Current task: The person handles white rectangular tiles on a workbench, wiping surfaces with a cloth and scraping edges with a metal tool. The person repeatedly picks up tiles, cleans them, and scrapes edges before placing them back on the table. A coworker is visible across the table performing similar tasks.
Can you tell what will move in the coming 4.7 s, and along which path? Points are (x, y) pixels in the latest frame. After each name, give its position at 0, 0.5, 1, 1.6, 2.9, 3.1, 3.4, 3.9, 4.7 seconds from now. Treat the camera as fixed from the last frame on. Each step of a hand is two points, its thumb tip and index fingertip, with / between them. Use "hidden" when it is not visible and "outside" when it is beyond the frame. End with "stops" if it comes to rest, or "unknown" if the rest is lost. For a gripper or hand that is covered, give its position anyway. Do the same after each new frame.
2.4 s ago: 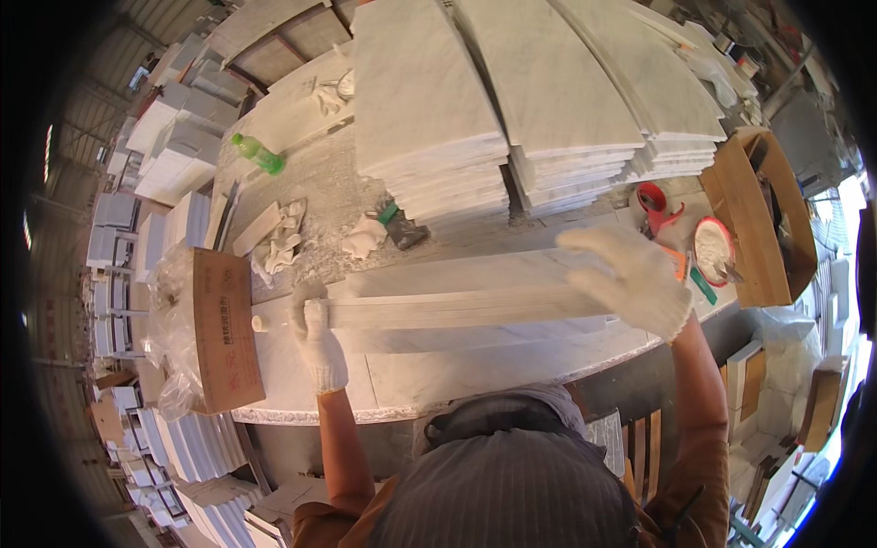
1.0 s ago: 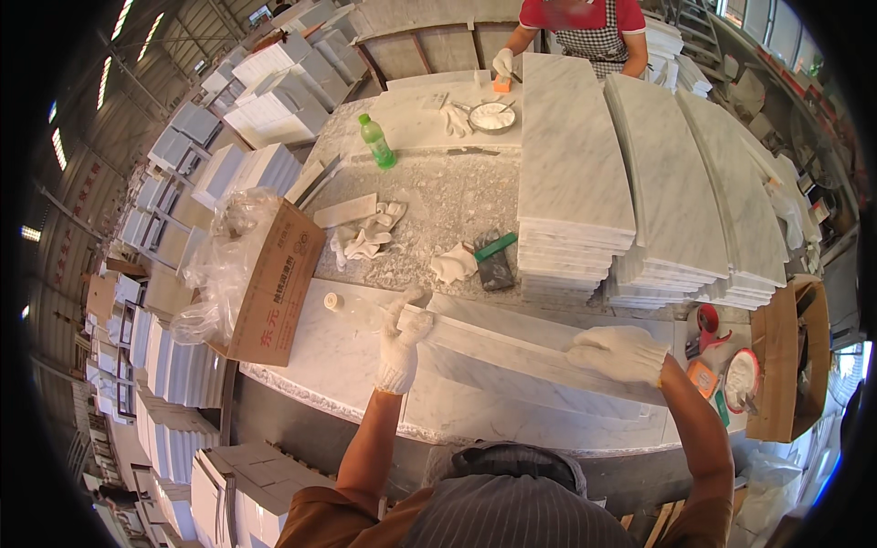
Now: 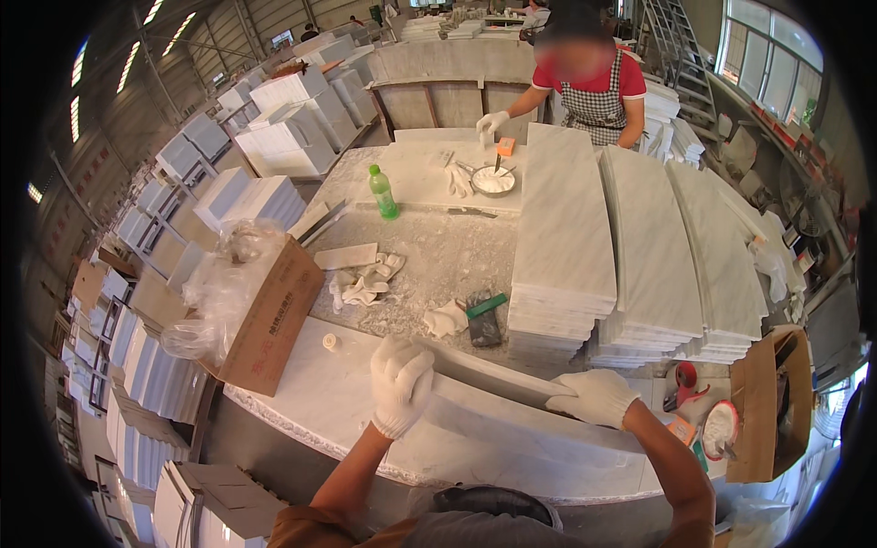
stack of white marble tiles: (500, 418) (504, 422) (528, 422) (543, 424) (541, 417) (541, 414) (541, 412) (540, 411) (550, 425)
white marble tile: (500, 373) (504, 373) (586, 378) (694, 399) (511, 456) (508, 450) (510, 443) (513, 442) (545, 436)
left hand: (434, 371)/(431, 352) (451, 404)/(448, 371) (451, 404)/(445, 373) (457, 399)/(451, 366) (443, 401)/(446, 374) (444, 404)/(446, 375) (448, 407)/(447, 374) (442, 410)/(448, 374) (448, 418)/(467, 379)
right hand: (551, 403)/(562, 394) (552, 404)/(565, 397) (630, 416)/(636, 404) (744, 499)/(753, 480) (538, 485)/(541, 468) (535, 477)/(538, 457) (533, 470)/(537, 450) (531, 466)/(536, 447) (671, 464)/(690, 444)

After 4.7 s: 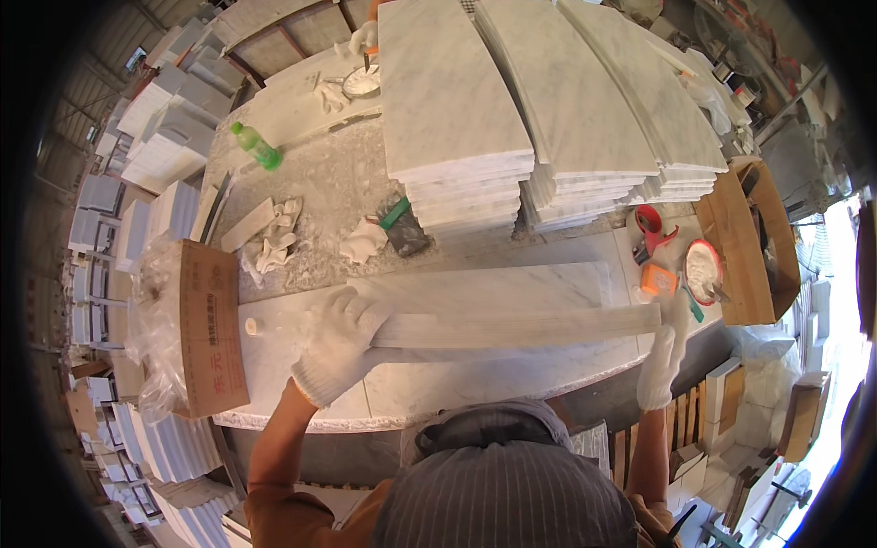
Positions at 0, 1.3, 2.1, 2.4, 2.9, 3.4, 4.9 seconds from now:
stack of white marble tiles: (510, 325) (477, 325) (497, 327) (479, 324) (478, 321) (485, 309) (503, 318)
white marble tile: (510, 338) (477, 336) (501, 338) (479, 335) (480, 333) (488, 322) hidden
left hand: (397, 355)/(393, 305) (376, 346)/(345, 303) (356, 344)/(335, 305) (362, 343)/(337, 305) (372, 350)/(341, 306) (361, 329)/(340, 294) (395, 285)/(368, 296)
right hand: (667, 331)/(680, 303) (658, 302)/(642, 297) (653, 334)/(650, 300) (618, 347)/(624, 300) (615, 331)/(622, 307) (610, 318)/(615, 301) (605, 314)/(603, 296)

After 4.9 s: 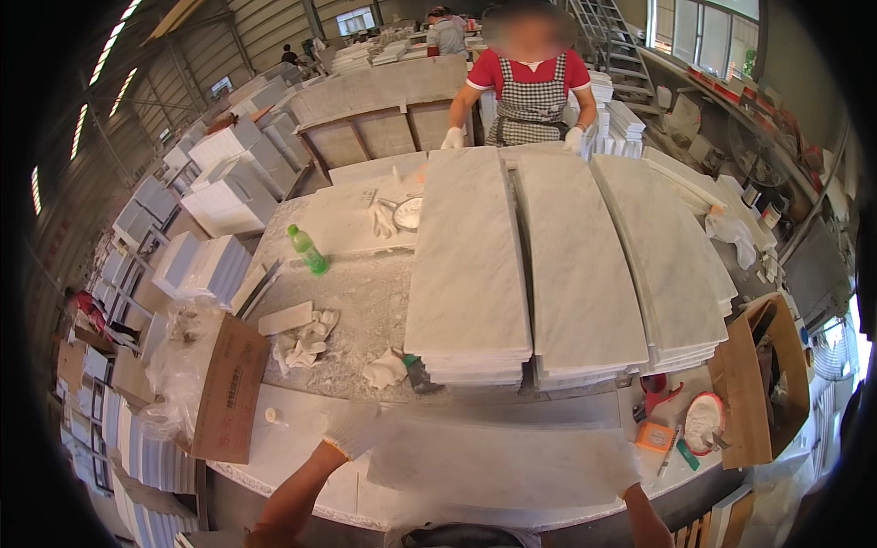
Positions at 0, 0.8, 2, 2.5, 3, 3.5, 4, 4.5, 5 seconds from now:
stack of white marble tiles: (496, 459) (484, 442) (473, 452) stops
clear plastic bottle: (288, 418) (288, 418) (288, 418) (234, 450) stops
dirty white cloth rag: (297, 352) (297, 352) (297, 352) (297, 352) (297, 352) (301, 348) (347, 408) (306, 472) (330, 454)
left hand: (401, 418)/(378, 420) (496, 524)/(492, 518) (312, 413)/(285, 415) (249, 442)/(230, 448) (338, 449)/(314, 434) (310, 362)/(295, 342) (348, 413)/(355, 394) (317, 480)/(315, 461) (326, 465)/(331, 445)
right hand: (599, 462)/(600, 445) (595, 448)/(610, 423) (500, 471)/(505, 449) (529, 458)/(530, 435) (529, 461)/(529, 440) (529, 463)/(526, 446) (535, 462)/(530, 446) stops

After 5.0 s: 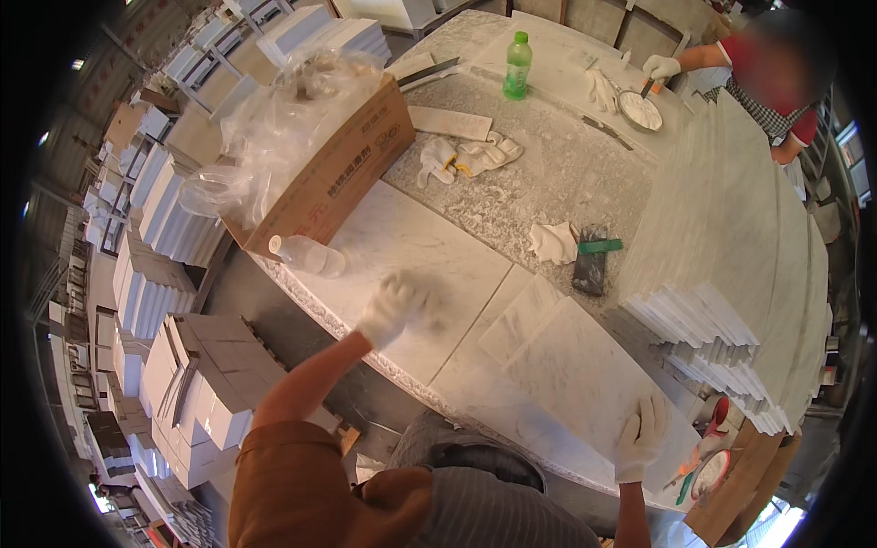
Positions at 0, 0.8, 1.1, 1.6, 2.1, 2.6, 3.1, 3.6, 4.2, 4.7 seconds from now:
dirty white cloth rag: (426, 304) (385, 246) (414, 344) (374, 231) (417, 382) (407, 196) (415, 188) stops
left hand: (403, 309)/(422, 289) (374, 256)/(375, 238) (399, 348)/(417, 348) (369, 256)/(367, 229) (395, 384)/(414, 384) (399, 257)/(408, 208) (497, 363)/(492, 366) (547, 410)/(558, 370) (538, 400)/(538, 391) (602, 449)/(609, 433)
right hand: (637, 419)/(644, 401) (630, 415)/(638, 401) (630, 419)/(638, 403) (628, 417)/(638, 404) (628, 418)/(638, 405) (631, 416)/(639, 404) (630, 413)/(640, 404) (622, 414)/(630, 401) (556, 446)/(546, 424) (608, 431)/(587, 431)

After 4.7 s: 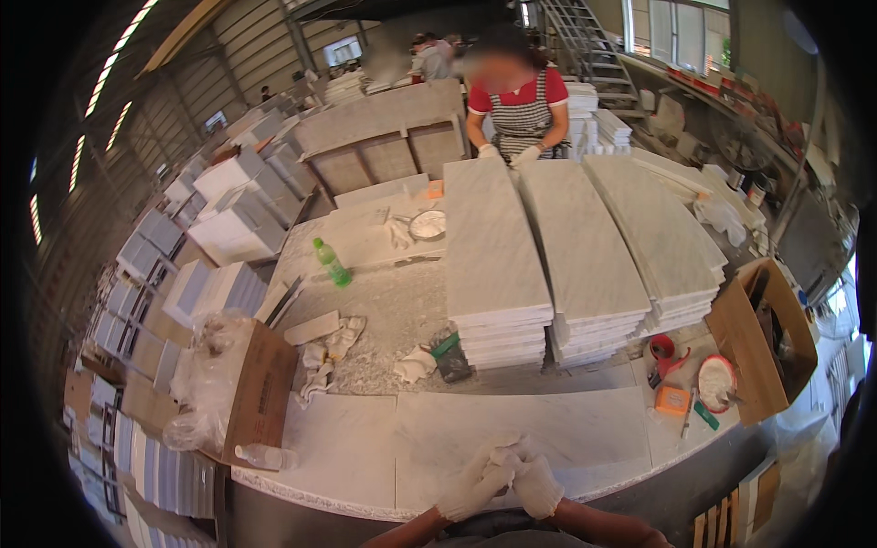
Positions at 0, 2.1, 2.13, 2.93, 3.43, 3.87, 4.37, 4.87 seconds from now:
left hand: (506, 464)/(516, 452) (484, 458)/(499, 458) (484, 459)/(500, 459) (496, 468)/(507, 469) (472, 473)/(486, 483) (541, 499)/(544, 494) outside/(718, 543) (647, 462)/(659, 457)
right hand: (496, 450)/(485, 461) (507, 454)/(492, 460) (507, 454)/(492, 460) (509, 458)/(493, 464) (600, 361)/(593, 369) (639, 512)/(614, 512) unknown

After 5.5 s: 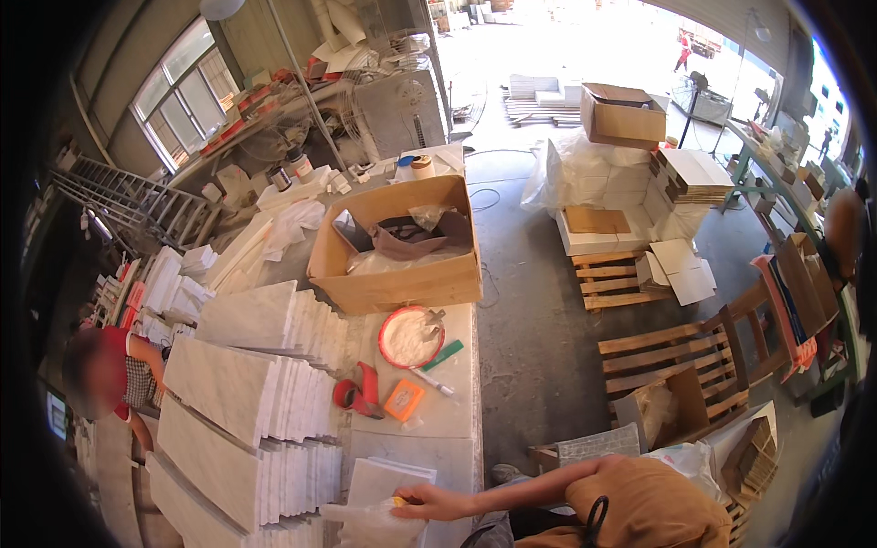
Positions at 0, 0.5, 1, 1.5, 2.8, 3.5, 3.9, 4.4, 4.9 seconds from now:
left hand: (347, 546)/(373, 538) outside/(374, 547) (393, 542)/(367, 537) (409, 530)/(388, 520) outside/(407, 546) outside outside outside outside/(399, 543)
right hand: (392, 515)/(399, 515) outside/(367, 540) (402, 527)/(383, 535) (414, 517)/(422, 524) outside outside outside outside (384, 523)/(354, 513)

